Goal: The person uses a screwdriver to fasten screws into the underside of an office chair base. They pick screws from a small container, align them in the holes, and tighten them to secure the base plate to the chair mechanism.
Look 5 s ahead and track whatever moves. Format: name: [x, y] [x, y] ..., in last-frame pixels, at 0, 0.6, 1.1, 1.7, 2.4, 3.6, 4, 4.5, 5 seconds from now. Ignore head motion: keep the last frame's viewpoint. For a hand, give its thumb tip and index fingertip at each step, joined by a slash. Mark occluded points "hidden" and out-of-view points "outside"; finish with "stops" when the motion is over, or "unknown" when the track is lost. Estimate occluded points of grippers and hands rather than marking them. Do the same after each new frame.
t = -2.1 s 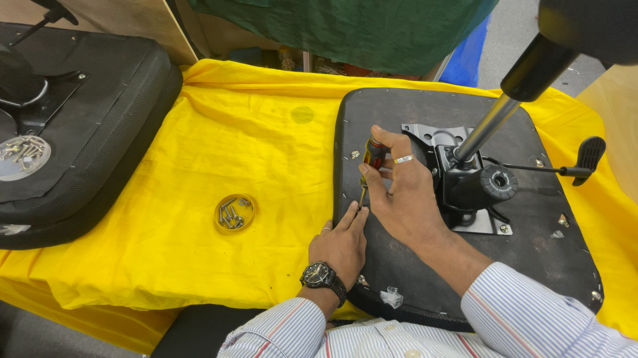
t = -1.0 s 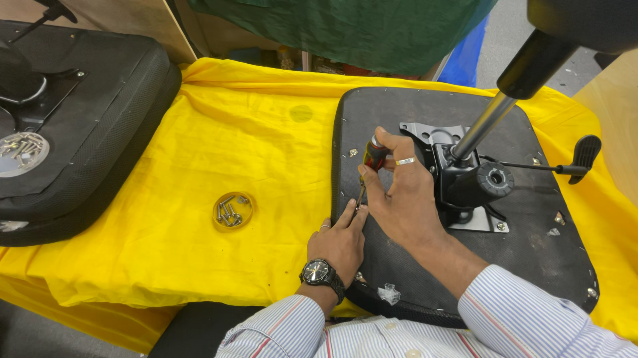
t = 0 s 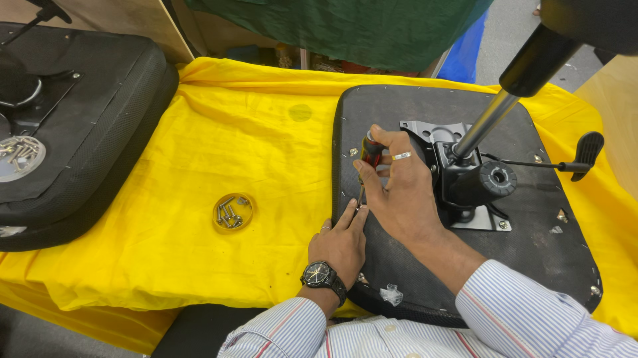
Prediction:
right hand: [359, 165]/[373, 132] [359, 162]/[374, 127] [357, 164]/[375, 134] [354, 164]/[372, 131] [352, 173]/[370, 140] [367, 166]/[385, 135] [365, 167]/[384, 139] [369, 169]/[391, 136] [365, 174]/[385, 138]

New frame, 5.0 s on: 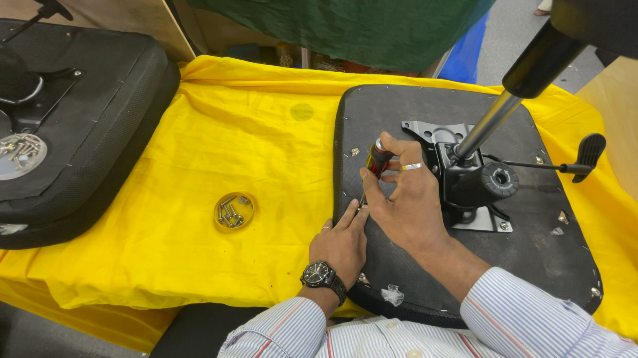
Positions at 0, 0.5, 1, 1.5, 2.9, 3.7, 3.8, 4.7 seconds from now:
right hand: [366, 174]/[386, 138] [367, 172]/[386, 135] [358, 173]/[368, 139] [371, 164]/[388, 130] [372, 169]/[387, 147] [376, 167]/[393, 139] [373, 170]/[394, 141] [358, 164]/[375, 137]

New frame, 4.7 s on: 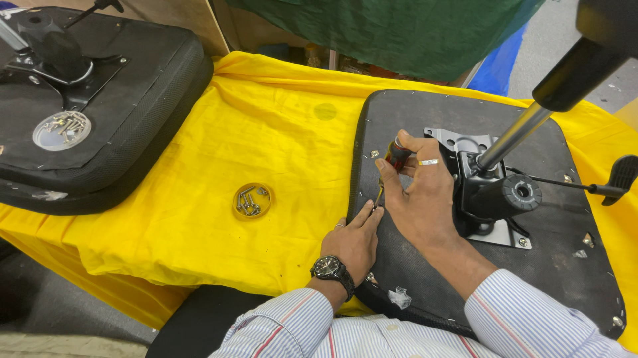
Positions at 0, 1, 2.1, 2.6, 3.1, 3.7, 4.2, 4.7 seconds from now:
left hand: [374, 233]/[380, 209] [372, 232]/[379, 210] [373, 227]/[368, 212] [375, 214]/[370, 206] stops
right hand: [380, 163]/[400, 138] [368, 165]/[387, 140] [378, 165]/[391, 136] [378, 170]/[394, 141] [380, 171]/[399, 143] [395, 165]/[414, 138] [392, 167]/[410, 138] [390, 171]/[411, 140]

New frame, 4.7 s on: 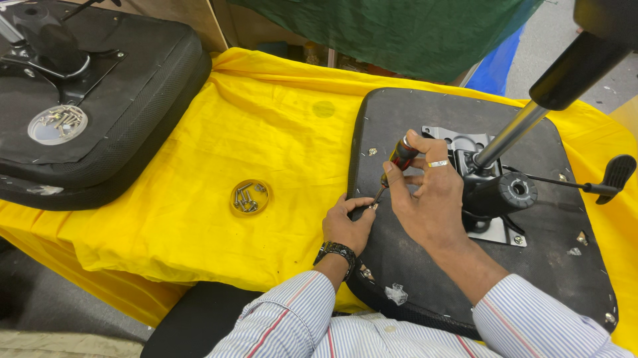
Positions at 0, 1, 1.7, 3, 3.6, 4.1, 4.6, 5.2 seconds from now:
right hand: [389, 167]/[410, 136] [395, 170]/[416, 137] [383, 166]/[403, 135] [377, 157]/[401, 127] [382, 159]/[402, 131] [384, 159]/[404, 131] [382, 162]/[408, 135] [377, 168]/[399, 135]

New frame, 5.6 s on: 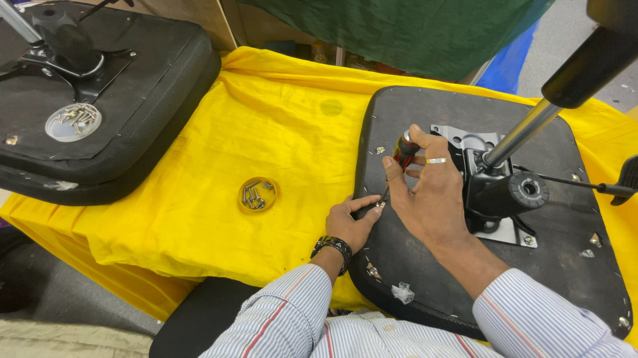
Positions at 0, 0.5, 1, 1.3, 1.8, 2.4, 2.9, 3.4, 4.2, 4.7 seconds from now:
screwdriver with red, black and yellow handle: [401, 158] [405, 155] [409, 158] [408, 158] [399, 155] [374, 152] [390, 153] [399, 150] [412, 154] [413, 158]
right hand: [389, 163]/[415, 133] [396, 161]/[420, 127] [399, 161]/[424, 130] [397, 163]/[423, 132] [388, 165]/[416, 127] [362, 159]/[375, 127] [382, 157]/[400, 128] [392, 154]/[414, 119] [404, 160]/[428, 124] [405, 166]/[432, 130]

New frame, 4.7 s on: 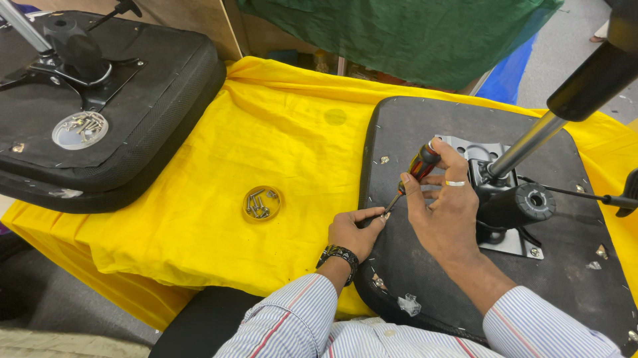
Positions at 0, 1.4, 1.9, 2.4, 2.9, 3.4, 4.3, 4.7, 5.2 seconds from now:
screwdriver with red, black and yellow handle: [416, 171] [424, 169] [425, 170] [429, 171] [429, 173] [469, 158] [444, 159] [443, 158] [448, 154]
left hand: [385, 219]/[381, 212] [363, 208]/[360, 205] [350, 158]/[347, 157] [351, 152]/[350, 147] [357, 156]/[352, 150] [364, 160]/[369, 151] [399, 169]/[402, 159] stops
right hand: [408, 179]/[435, 144] [414, 179]/[445, 141] [417, 180]/[447, 142] [419, 178]/[451, 142] [419, 181]/[450, 146] [450, 165]/[474, 131] [407, 161]/[431, 150] [410, 160]/[430, 151] [415, 157]/[436, 144]

